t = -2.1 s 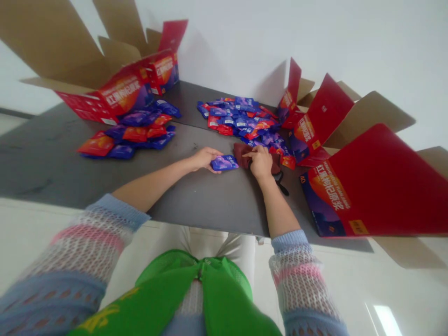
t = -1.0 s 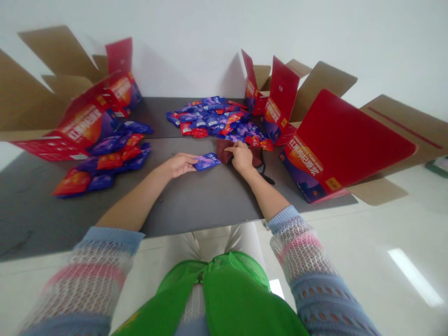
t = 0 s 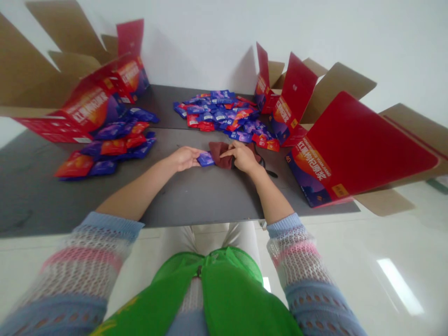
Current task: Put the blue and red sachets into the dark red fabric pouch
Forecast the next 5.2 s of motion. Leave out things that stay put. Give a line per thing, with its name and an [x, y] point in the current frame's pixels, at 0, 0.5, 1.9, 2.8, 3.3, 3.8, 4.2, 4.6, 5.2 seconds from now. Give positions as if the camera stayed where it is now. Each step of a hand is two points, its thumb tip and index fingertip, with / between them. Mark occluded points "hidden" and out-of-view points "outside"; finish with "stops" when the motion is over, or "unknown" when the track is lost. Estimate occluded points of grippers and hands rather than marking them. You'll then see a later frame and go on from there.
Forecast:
dark red fabric pouch: [228, 155] [237, 138] [216, 155] [212, 155] [240, 143] [218, 155] [237, 147] [216, 155] [238, 146]
blue and purple sachet: [206, 160] [215, 154] hidden hidden [215, 158] stops
left hand: [201, 157]/[208, 154] [208, 159]/[206, 153] [215, 172]/[214, 173] stops
right hand: [234, 157]/[220, 157] [247, 147]/[235, 132] [220, 160]/[209, 152] [218, 156]/[209, 152] [240, 145]/[236, 142] [219, 158]/[213, 157] [235, 149]/[234, 146] [220, 159]/[213, 155] [237, 148]/[234, 144]

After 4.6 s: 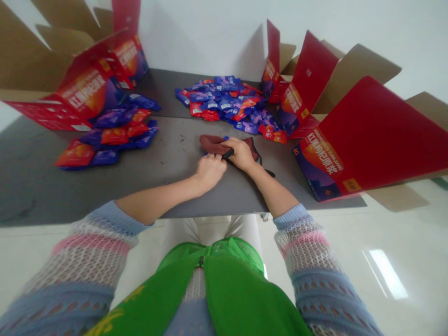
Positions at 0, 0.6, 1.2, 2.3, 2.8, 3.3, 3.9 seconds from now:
dark red fabric pouch: [221, 146] [244, 136] [221, 145] [243, 139] [241, 140] [237, 144] [224, 153]
blue and purple sachet: [219, 150] [220, 149] hidden [163, 115] [140, 116] [114, 117] [114, 117]
left hand: [219, 163]/[219, 165] [218, 165]/[219, 166] [221, 164]/[221, 165] [159, 123]/[157, 118] unknown
right hand: [226, 151]/[218, 146] [243, 140]/[240, 135] [224, 151]/[218, 146] [240, 145]/[240, 137] [237, 148]/[236, 140] [230, 152]/[231, 136] [221, 158]/[212, 147]

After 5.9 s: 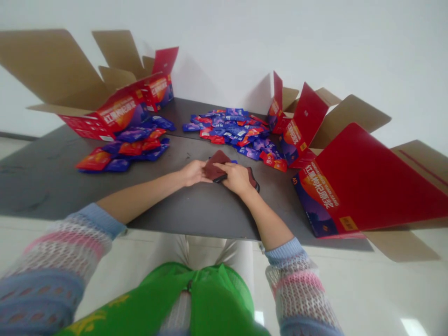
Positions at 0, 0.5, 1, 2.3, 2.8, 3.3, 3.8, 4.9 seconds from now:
dark red fabric pouch: [225, 168] [247, 154] [226, 168] [223, 168] [247, 164] [224, 174] [246, 166] [228, 166]
blue and purple sachet: [212, 161] [225, 163] hidden hidden [219, 168] [206, 171] [217, 168] [209, 168]
left hand: [211, 164]/[217, 168] [215, 158]/[213, 147] [218, 179]/[218, 169] [214, 181]/[214, 167] [215, 181]/[215, 163] [211, 180]/[214, 162] stops
right hand: [222, 176]/[213, 164] [238, 161]/[236, 153] [224, 176]/[214, 167] [223, 173]/[213, 167] [244, 163]/[238, 163] [225, 179]/[213, 173] [240, 167]/[235, 163] [231, 170]/[218, 163]

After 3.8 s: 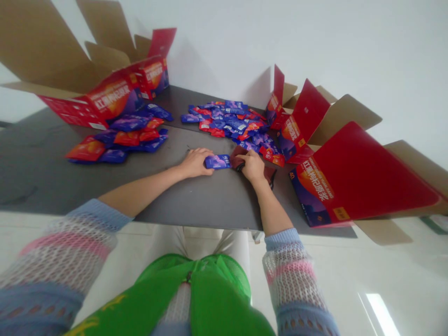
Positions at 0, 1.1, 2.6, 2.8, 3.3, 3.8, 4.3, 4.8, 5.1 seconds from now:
dark red fabric pouch: [246, 161] [229, 160] [236, 158] [221, 161] [243, 157] [220, 162] [241, 156] [222, 163] [244, 162]
blue and purple sachet: [218, 161] [210, 162] [214, 162] [215, 161] [217, 160] [230, 157] [216, 159] stops
right hand: [241, 161]/[235, 157] [232, 164]/[219, 157] [240, 164]/[227, 153] [228, 165]/[213, 157] [244, 160]/[235, 147] [221, 164]/[207, 157] [241, 158]/[232, 151] [219, 166]/[211, 159] [236, 164]/[234, 157]

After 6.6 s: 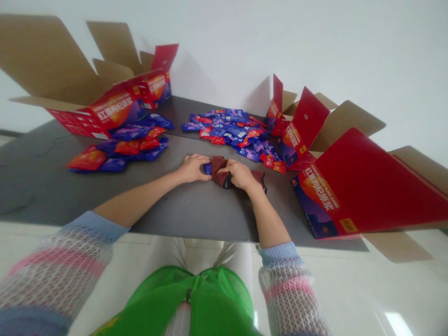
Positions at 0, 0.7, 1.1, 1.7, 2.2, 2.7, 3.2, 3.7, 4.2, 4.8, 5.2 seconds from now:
dark red fabric pouch: [228, 173] [245, 171] [224, 172] [231, 172] [226, 177] [251, 175] [240, 164] [258, 179] [240, 181] [262, 167] [233, 178]
blue and purple sachet: [209, 169] [213, 169] [212, 169] [210, 169] [215, 170] [220, 171] [220, 171] [223, 170] [219, 171] [221, 170] [213, 173]
left hand: [210, 178]/[214, 164] [211, 178]/[214, 163] [210, 178]/[213, 165] [209, 178]/[212, 164] [203, 175]/[210, 169] [197, 174]/[215, 168] [195, 173]/[214, 167] [200, 171]/[214, 166] [194, 171]/[213, 167] [189, 169]/[210, 167] [193, 167]/[208, 168]
right hand: [230, 175]/[216, 173] [228, 172]/[234, 162] [215, 177]/[207, 167] [231, 171]/[224, 160] [219, 177]/[213, 168] [227, 179]/[238, 156] [243, 161]/[236, 154] [240, 168]/[241, 167] [220, 183]/[218, 182] [251, 158]/[252, 153] [217, 187]/[215, 170]

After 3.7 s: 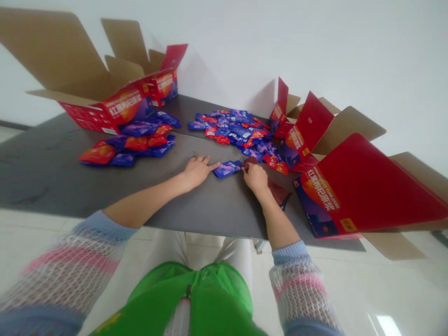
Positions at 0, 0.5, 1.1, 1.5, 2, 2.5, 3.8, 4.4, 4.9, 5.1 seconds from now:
dark red fabric pouch: [262, 179] [245, 180] [267, 167] [238, 177] [254, 169] [252, 171] [230, 173] [245, 171] [240, 169] [251, 172]
blue and purple sachet: [227, 169] [223, 170] [225, 169] [217, 172] [215, 172] [221, 170] hidden [217, 169] [213, 168] [217, 168]
left hand: [205, 169]/[219, 165] [199, 169]/[218, 166] [195, 167]/[214, 165] [199, 165]/[212, 166] [198, 163]/[212, 163] [224, 182]/[220, 165] [215, 178]/[215, 164] stops
right hand: [244, 167]/[245, 166] [225, 181]/[223, 180] [256, 158]/[257, 154] [222, 185]/[220, 169] [255, 169]/[246, 158] [247, 165]/[247, 156] [224, 179]/[211, 170] [246, 176]/[234, 160] [239, 170]/[232, 164] [252, 170]/[245, 161]

